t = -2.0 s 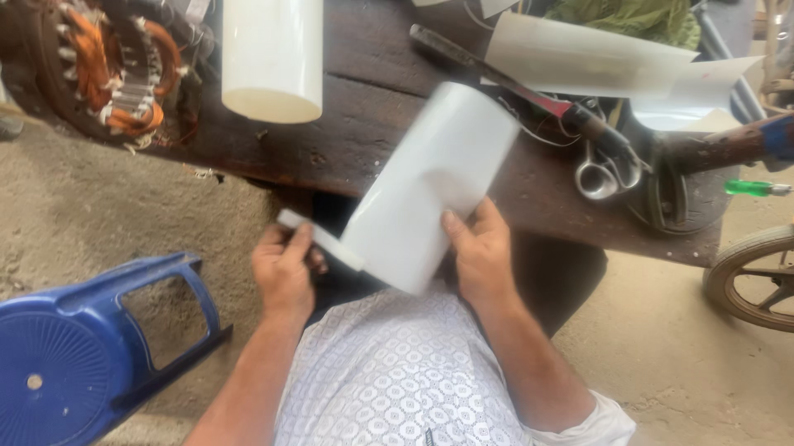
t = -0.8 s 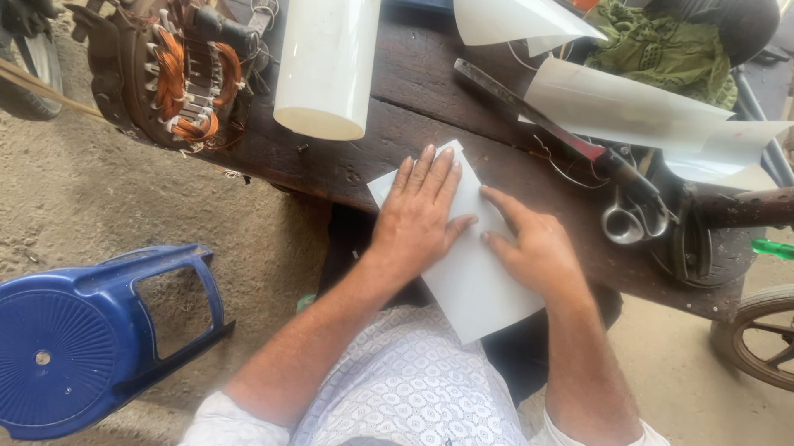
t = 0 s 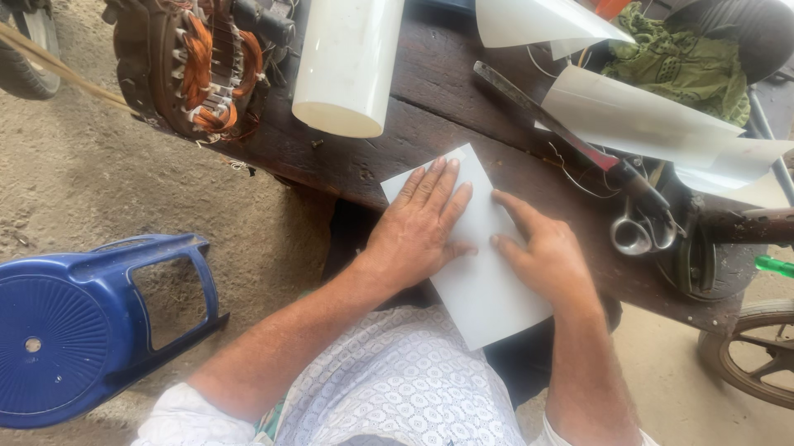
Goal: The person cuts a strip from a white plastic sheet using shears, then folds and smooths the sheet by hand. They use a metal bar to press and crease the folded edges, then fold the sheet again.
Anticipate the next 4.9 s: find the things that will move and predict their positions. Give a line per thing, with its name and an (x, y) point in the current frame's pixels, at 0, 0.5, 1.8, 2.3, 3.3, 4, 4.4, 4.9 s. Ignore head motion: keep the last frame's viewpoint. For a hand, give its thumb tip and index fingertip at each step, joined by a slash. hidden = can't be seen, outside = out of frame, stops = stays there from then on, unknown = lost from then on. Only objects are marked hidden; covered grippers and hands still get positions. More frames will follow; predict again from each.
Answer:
white plastic sheet: (471, 245) (467, 245) (473, 244) (472, 231) (470, 195) (480, 183) (455, 151) (482, 156)
narrow white plastic strip: hidden (441, 166) hidden hidden (482, 192) (483, 163) (479, 136) (488, 171)
left hand: (470, 249)/(463, 184) (458, 227)/(454, 182) (471, 252)/(466, 180) (465, 230)/(462, 171) (436, 225)/(419, 183) (412, 180)/(412, 171) (419, 177)/(414, 145) (425, 197)/(413, 162)
right hand: (493, 241)/(496, 192) (490, 239)/(491, 191) (491, 233)/(496, 189) (499, 237)/(511, 184) (513, 186)/(525, 172) (518, 175)/(528, 168) (501, 145)/(508, 140) (524, 155)/(530, 150)

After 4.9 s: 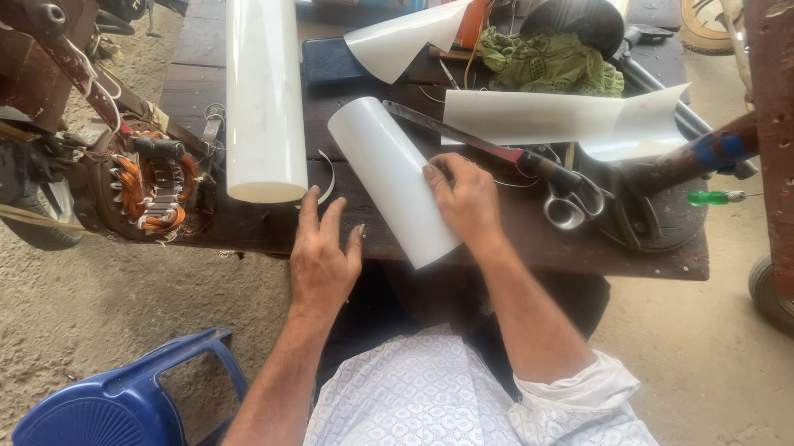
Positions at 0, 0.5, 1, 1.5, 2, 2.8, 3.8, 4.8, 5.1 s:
white plastic sheet: (395, 181) (381, 210) (381, 235) (391, 252) (407, 282) (404, 284) (397, 270) (410, 292) (422, 307)
left hand: (359, 231)/(338, 205) (405, 283)/(376, 255) (389, 293)/(391, 292) (374, 354)/(356, 287) (379, 300)/(368, 302) (374, 268)/(374, 257) (368, 259)/(368, 249) (377, 255)/(366, 230) (416, 262)/(427, 255)
right hand: (426, 169)/(433, 163) (418, 202)/(429, 182) (419, 237)/(426, 210) (422, 217)/(424, 199) (437, 245)/(427, 231) (438, 250)/(424, 251) (422, 260)/(418, 241) (430, 263)/(423, 262) (437, 265)/(440, 243)

